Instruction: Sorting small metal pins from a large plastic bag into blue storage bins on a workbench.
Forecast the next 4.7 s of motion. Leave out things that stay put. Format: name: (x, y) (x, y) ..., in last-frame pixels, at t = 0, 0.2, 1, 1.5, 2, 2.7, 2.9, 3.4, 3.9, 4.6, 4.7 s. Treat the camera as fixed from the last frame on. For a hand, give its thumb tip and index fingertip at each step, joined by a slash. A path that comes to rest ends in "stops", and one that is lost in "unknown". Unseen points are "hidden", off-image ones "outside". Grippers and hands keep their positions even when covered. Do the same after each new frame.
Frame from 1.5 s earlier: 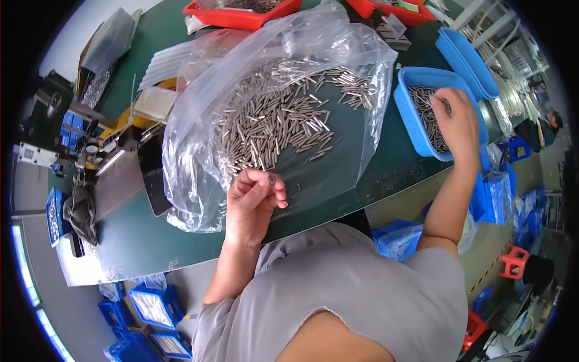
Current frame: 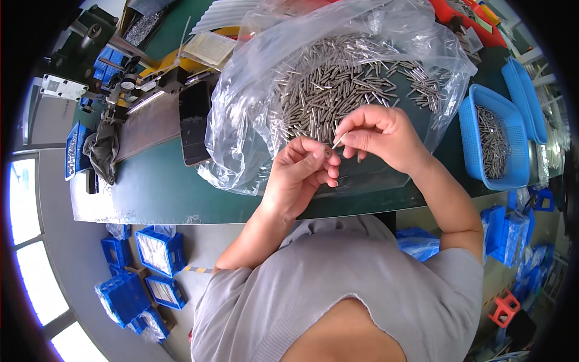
small metal pin: hidden hidden hidden (345, 133) (338, 154) hidden hidden hidden hidden hidden hidden
small metal pin: hidden hidden hidden hidden hidden hidden (337, 136) (337, 145) (330, 148) hidden hidden
right hand: (347, 138)/(343, 133) (342, 148)/(340, 142) (363, 116)/(361, 117) (356, 133)/(357, 128) (348, 151)/(354, 147) (353, 126)/(352, 125) (346, 140)/(344, 131) (346, 135)/(342, 134) (337, 144)/(335, 144) (371, 143)/(366, 136) (363, 143)/(361, 136)

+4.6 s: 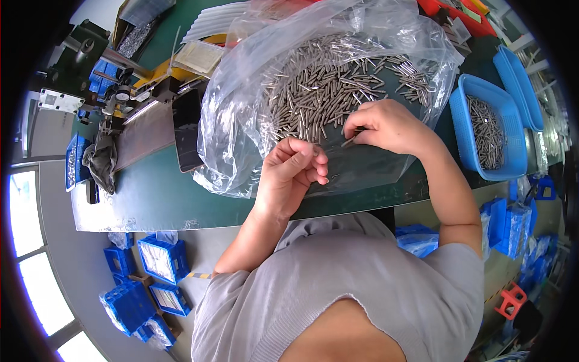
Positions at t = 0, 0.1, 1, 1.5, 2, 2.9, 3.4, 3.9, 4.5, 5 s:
small metal pin: (348, 141) (342, 144) (321, 150) hidden hidden hidden hidden hidden hidden hidden
small metal pin: hidden hidden hidden (360, 133) (347, 136) (335, 141) hidden hidden hidden hidden
small metal pin: hidden hidden hidden hidden hidden hidden hidden (350, 129) (329, 151) hidden
left hand: (304, 147)/(309, 150) (303, 148)/(309, 150) (309, 149)/(315, 153) (305, 148)/(310, 151) (306, 148)/(312, 152) (312, 149)/(315, 153) (307, 149)/(312, 152) (309, 148)/(314, 152) (316, 149)/(319, 153) (312, 147)/(317, 151)
right hand: (361, 141)/(356, 134) (353, 141)/(351, 134) (328, 150)/(334, 147) (368, 99)/(367, 107) (361, 134)/(361, 128) (343, 127)/(344, 129) (366, 126)/(363, 120) (360, 129)/(361, 122) (336, 141)/(343, 137) (325, 151)/(333, 151)

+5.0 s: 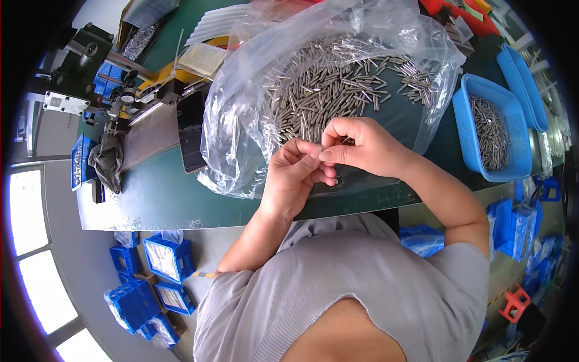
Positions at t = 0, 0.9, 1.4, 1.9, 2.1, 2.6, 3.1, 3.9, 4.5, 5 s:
small metal pin: hidden hidden (327, 146) (322, 149) (339, 135) hidden hidden hidden hidden hidden
small metal pin: hidden hidden hidden hidden hidden hidden hidden (326, 147) (373, 99) hidden
right hand: (325, 152)/(334, 153) (354, 130)/(355, 122) (333, 136)/(330, 137) (331, 149)/(330, 151) (351, 126)/(352, 126) (489, 113)/(489, 101) (347, 135)/(353, 124) (332, 137)/(334, 138) (381, 78)/(371, 85) (355, 123)/(356, 115)

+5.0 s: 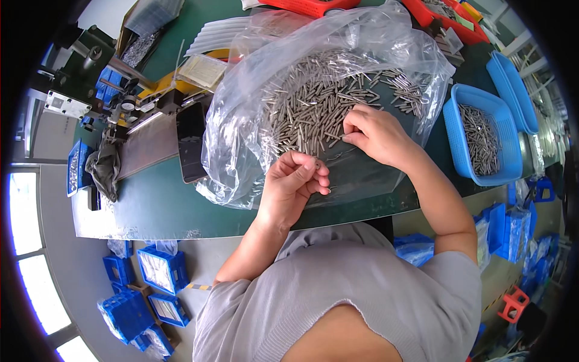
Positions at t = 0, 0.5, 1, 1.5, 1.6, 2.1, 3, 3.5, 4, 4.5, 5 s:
small metal pin: (342, 137) (324, 162) hidden hidden hidden hidden hidden hidden hidden hidden hidden
right hand: (350, 134)/(352, 127) (335, 158)/(337, 156) (323, 169)/(332, 168) (342, 126)/(342, 125) (332, 136)/(336, 128) (330, 145)/(328, 147) (328, 147)/(328, 151) (340, 144)/(340, 139) (332, 148)/(335, 146) (322, 161)/(327, 161) (353, 132)/(354, 129)

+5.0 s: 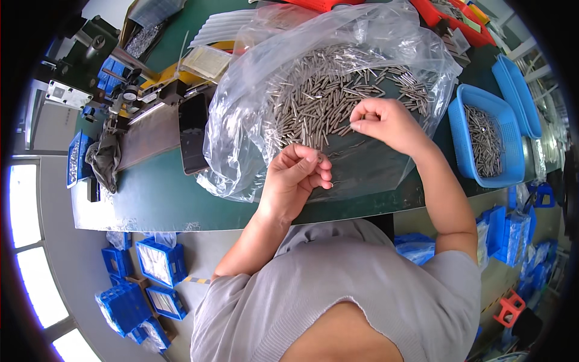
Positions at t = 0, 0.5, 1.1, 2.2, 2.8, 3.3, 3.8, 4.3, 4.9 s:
small metal pin: hidden hidden hidden hidden hidden hidden hidden (332, 130) (327, 152)
right hand: (357, 128)/(358, 125) (352, 137)/(355, 129) (336, 146)/(344, 144) (340, 139)/(343, 130) (334, 139)/(333, 142) (335, 143)/(335, 143) (328, 153)/(327, 154) (342, 132)/(343, 127) (334, 140)/(331, 143)

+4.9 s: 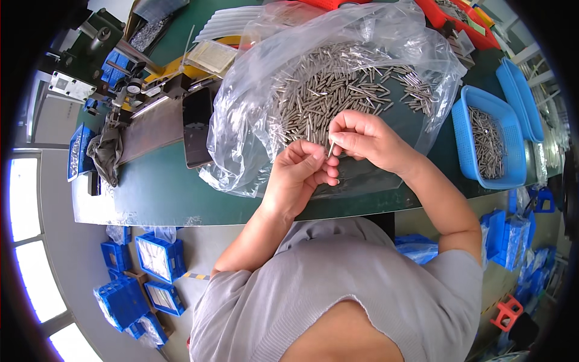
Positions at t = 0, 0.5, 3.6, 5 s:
right hand: (339, 137)/(336, 140) (336, 151)/(337, 151) (353, 134)/(347, 120) (325, 157)/(330, 152)

